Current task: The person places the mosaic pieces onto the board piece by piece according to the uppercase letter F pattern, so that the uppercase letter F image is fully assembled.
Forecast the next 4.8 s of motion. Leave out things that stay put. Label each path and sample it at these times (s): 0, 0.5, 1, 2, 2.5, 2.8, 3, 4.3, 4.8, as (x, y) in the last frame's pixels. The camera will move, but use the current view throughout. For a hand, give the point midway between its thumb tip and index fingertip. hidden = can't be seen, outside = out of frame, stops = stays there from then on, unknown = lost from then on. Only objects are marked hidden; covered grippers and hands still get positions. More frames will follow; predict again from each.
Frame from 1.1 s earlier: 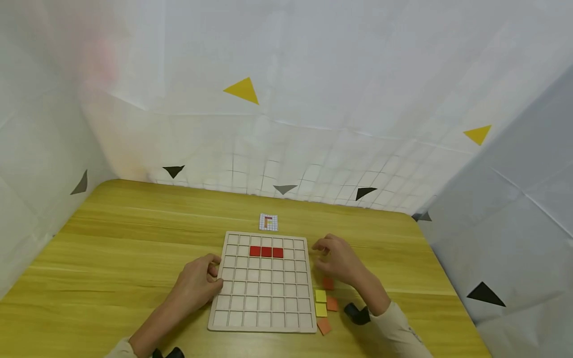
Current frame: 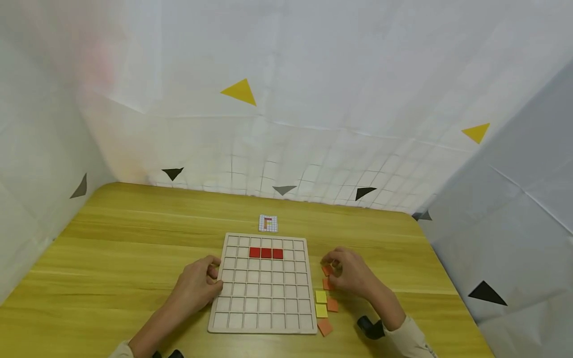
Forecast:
orange square tile: (327, 270) (326, 268) (326, 266) (318, 264) (315, 264) (312, 263) (311, 262) (299, 263) (292, 264)
right hand: (332, 271) (330, 270) (330, 268) (321, 265) (319, 264) (314, 265) (313, 264) (299, 264) (294, 266)

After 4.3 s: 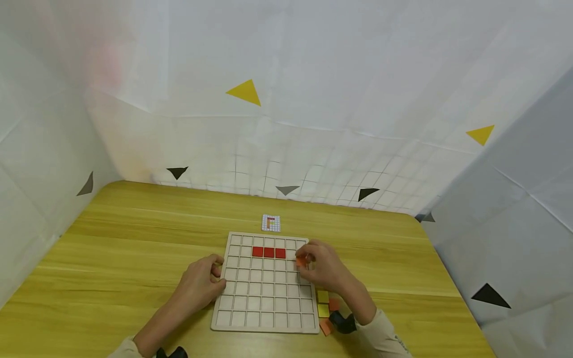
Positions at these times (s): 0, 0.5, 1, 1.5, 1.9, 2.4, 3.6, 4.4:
orange square tile: (301, 263) (294, 264) (288, 263) (284, 263) (280, 264) (275, 265) (262, 264) (257, 264)
right hand: (302, 264) (297, 266) (291, 266) (287, 266) (282, 266) (277, 266) (266, 266) (260, 264)

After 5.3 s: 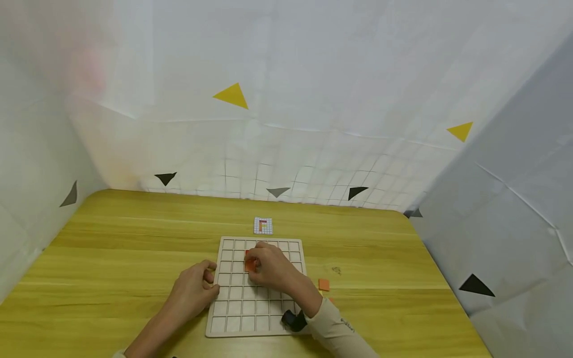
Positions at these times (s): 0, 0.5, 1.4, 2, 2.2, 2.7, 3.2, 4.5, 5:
right hand: (253, 268) (260, 267) (290, 268) (306, 270) (309, 271) (319, 275) (326, 279) (329, 282) (323, 279)

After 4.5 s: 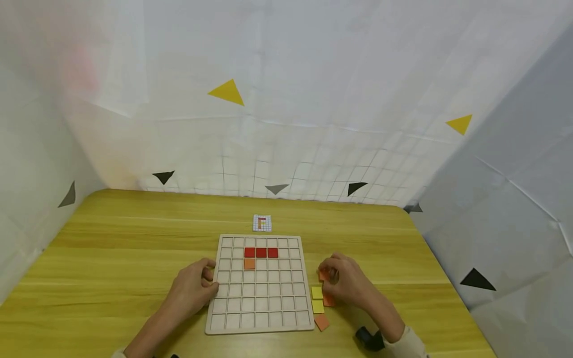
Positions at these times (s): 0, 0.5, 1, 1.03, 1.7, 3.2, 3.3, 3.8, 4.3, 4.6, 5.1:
orange square tile: (323, 276) (319, 275) (309, 274) (308, 274) (292, 274) (266, 270) (265, 271) (256, 274) (250, 275) stops
right hand: (328, 278) (323, 275) (311, 276) (310, 276) (295, 276) (269, 272) (268, 273) (261, 275) (254, 277) stops

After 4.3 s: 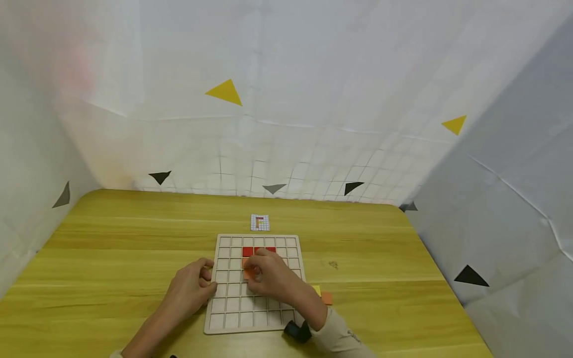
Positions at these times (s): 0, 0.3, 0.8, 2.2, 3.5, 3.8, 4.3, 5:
right hand: (253, 276) (250, 278) (251, 277) (270, 275) (309, 277) (313, 279) (320, 283) (326, 292)

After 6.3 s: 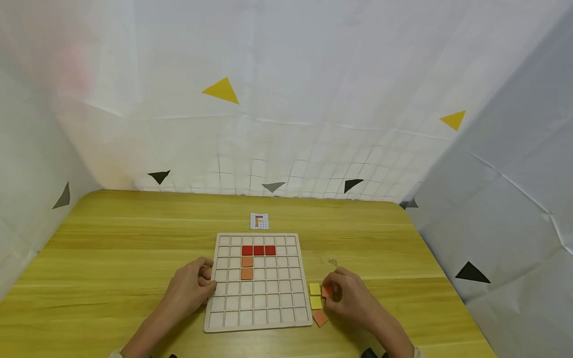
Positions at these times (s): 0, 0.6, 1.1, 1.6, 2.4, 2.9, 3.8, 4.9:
orange square tile: (327, 291) (327, 289) (324, 286) (317, 284) (302, 285) (290, 285) (268, 286) (249, 288)
right hand: (332, 294) (330, 291) (326, 288) (319, 286) (303, 288) (292, 288) (270, 288) (252, 290)

